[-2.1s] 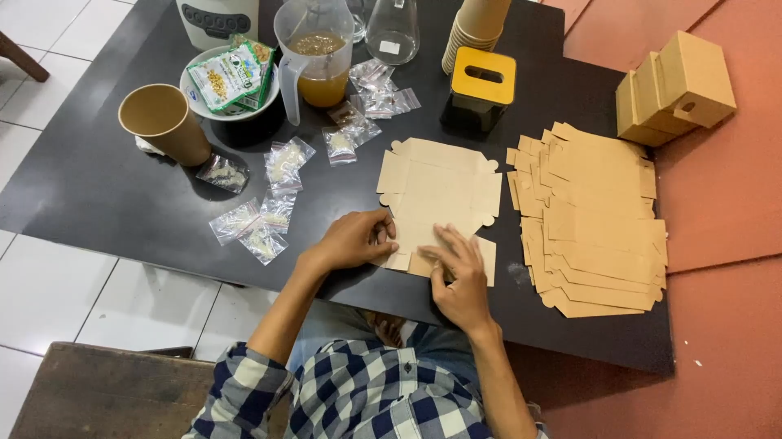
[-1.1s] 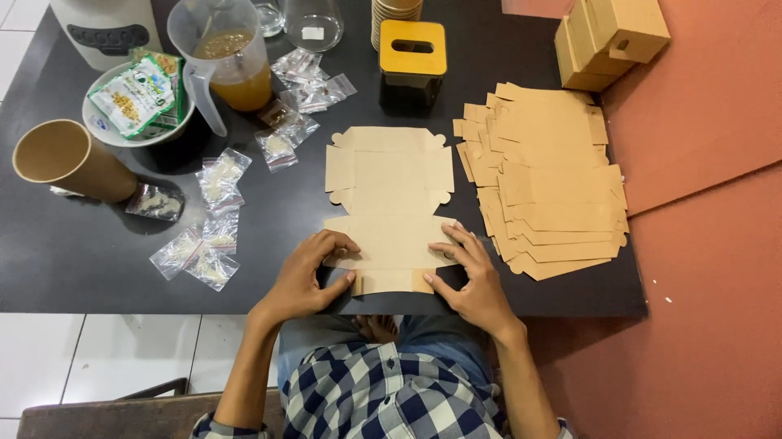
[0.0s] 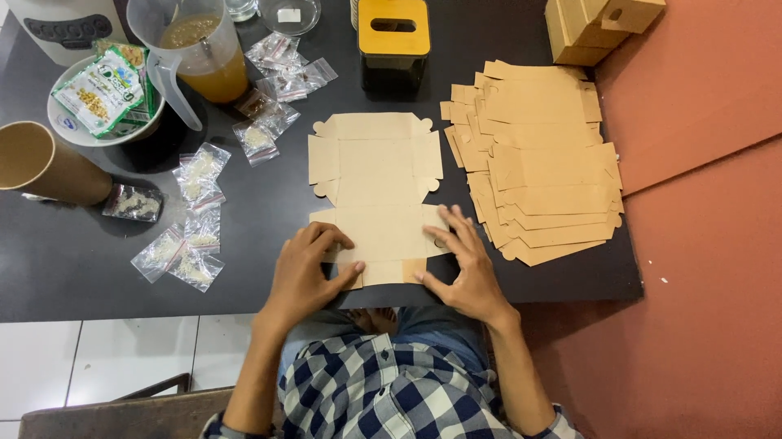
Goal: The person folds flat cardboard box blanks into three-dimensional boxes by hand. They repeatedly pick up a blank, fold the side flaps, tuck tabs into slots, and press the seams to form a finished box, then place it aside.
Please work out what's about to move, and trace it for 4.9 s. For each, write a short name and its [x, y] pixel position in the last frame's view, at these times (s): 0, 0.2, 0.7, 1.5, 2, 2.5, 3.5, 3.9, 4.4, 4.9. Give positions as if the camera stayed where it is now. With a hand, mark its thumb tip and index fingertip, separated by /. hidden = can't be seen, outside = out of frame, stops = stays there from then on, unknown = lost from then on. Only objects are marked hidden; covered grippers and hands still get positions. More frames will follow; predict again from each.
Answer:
left hand: [357, 266]/[352, 250] [397, 267]/[388, 251] [446, 299]/[420, 255] [431, 309]/[408, 248] [429, 314]/[403, 246] stops
right hand: [414, 275]/[420, 230] [441, 248]/[446, 225] [443, 241]/[445, 238] [426, 235]/[416, 228] [410, 260]/[417, 190] [410, 254]/[423, 186] [405, 273]/[419, 182] [406, 241]/[424, 181] [409, 255]/[426, 179] [410, 268]/[423, 181]

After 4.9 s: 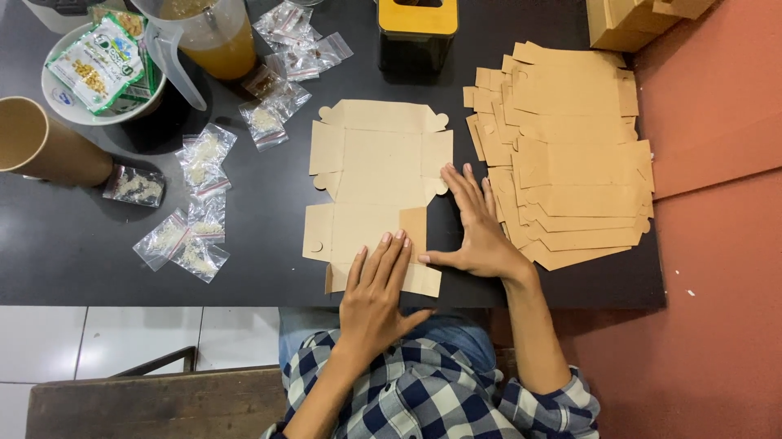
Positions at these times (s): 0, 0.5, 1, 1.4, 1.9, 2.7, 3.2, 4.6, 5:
flat brown cardboard box blank: [378, 195] [377, 195] [377, 196] [377, 196] [377, 196] [376, 199] [377, 199] [399, 197] [400, 195]
left hand: [434, 309]/[411, 242] [434, 310]/[410, 242] [433, 310]/[410, 243] [432, 309]/[410, 243] [433, 309]/[410, 243] [434, 313]/[411, 243] [318, 242]/[291, 224] [357, 210]/[331, 206] [361, 239]/[343, 216]
right hand: [420, 266]/[438, 174] [418, 221]/[443, 169] [418, 269]/[435, 176] [419, 238]/[440, 174] [418, 250]/[439, 174] [418, 219]/[444, 167] [415, 219]/[436, 172] [366, 227]/[340, 184] [365, 226]/[341, 184]

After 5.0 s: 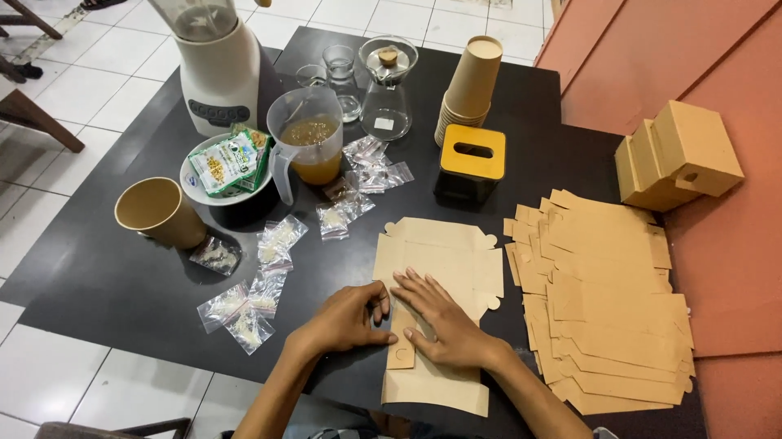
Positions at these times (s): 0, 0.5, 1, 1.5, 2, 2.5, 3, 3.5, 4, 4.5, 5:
left hand: [395, 342]/[383, 316] [396, 338]/[383, 319] [391, 342]/[385, 317] [388, 364]/[386, 326] [389, 321]/[382, 309] [396, 357]/[388, 331] [395, 337]/[384, 322] [391, 335]/[385, 321] [390, 359]/[388, 325] [391, 324]/[383, 304] [384, 353]/[397, 302]
right hand: [402, 330]/[387, 287] [402, 331]/[389, 288] [406, 322]/[391, 294] [406, 323]/[391, 295] [406, 322]/[391, 294] [405, 322]/[390, 292] [404, 322]/[389, 293] [406, 322]/[390, 294] [406, 323]/[390, 294] [415, 315]/[391, 295] [487, 335]/[455, 335]

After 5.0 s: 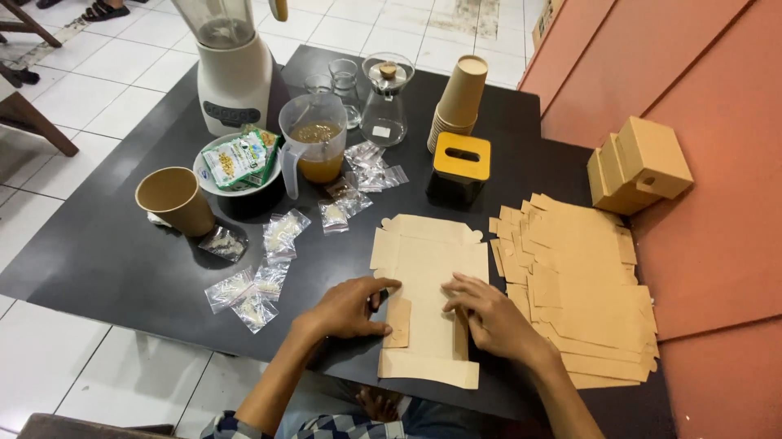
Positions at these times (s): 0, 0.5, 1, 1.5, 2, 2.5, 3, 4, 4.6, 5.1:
flat brown cardboard box blank: [429, 294] [426, 331] [427, 384] [401, 341] stops
left hand: [383, 328]/[395, 284] [372, 366]/[373, 349] [352, 349]/[371, 332] [362, 301]/[355, 283] [426, 334]/[391, 278] [428, 341]/[418, 294] [431, 341]/[427, 297] stops
right hand: [476, 313]/[447, 314] [497, 345]/[488, 341] [503, 340]/[487, 322] [454, 313]/[461, 308] [430, 316]/[443, 292] [432, 318]/[434, 296] [437, 316]/[442, 252] [441, 305]/[449, 243] [440, 305]/[451, 242] [443, 295]/[454, 240]

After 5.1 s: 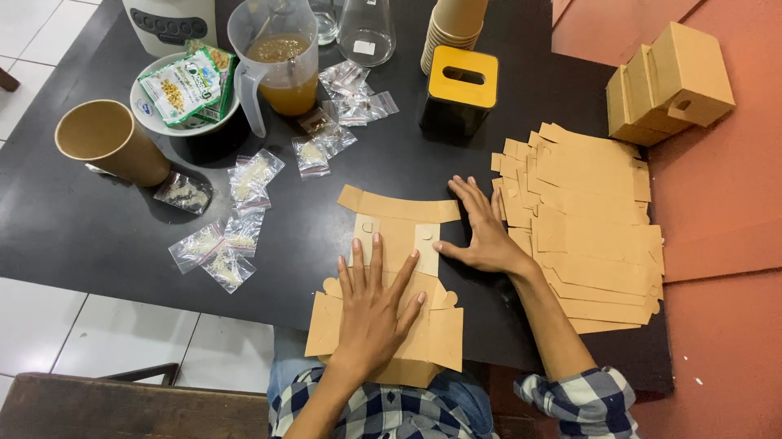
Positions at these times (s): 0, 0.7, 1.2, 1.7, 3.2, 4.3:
flat brown cardboard box blank: [390, 291] [389, 292] [389, 292] [390, 291] [388, 292] [407, 302]
left hand: [422, 295]/[417, 249] [423, 295]/[418, 250] [421, 295]/[417, 251] [421, 295]/[418, 250] [423, 297]/[416, 255] [360, 242]/[361, 227]
right hand: [434, 246]/[447, 183] [434, 243]/[448, 181] [432, 245]/[447, 184] [429, 274]/[445, 184] [427, 274]/[436, 195] [400, 254]/[379, 250]

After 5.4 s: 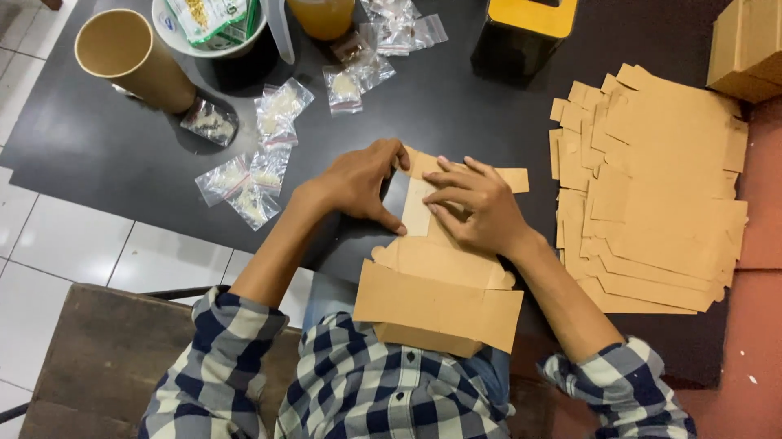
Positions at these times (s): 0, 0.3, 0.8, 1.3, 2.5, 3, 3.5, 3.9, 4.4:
left hand: [403, 238]/[402, 164] [407, 215]/[404, 166] [404, 212]/[403, 171] [405, 211]/[404, 169] [410, 214]/[408, 169] [412, 176]/[403, 160] [405, 229]/[410, 181] [418, 195]/[403, 174] [415, 192]/[410, 178]
right hand: [430, 206]/[427, 204] [431, 208]/[428, 205] [432, 207]/[427, 203] [433, 206]/[427, 202] [437, 200]/[429, 193] [437, 202]/[428, 193] [438, 200]/[428, 192] [464, 187]/[452, 178] [472, 228]/[455, 222]

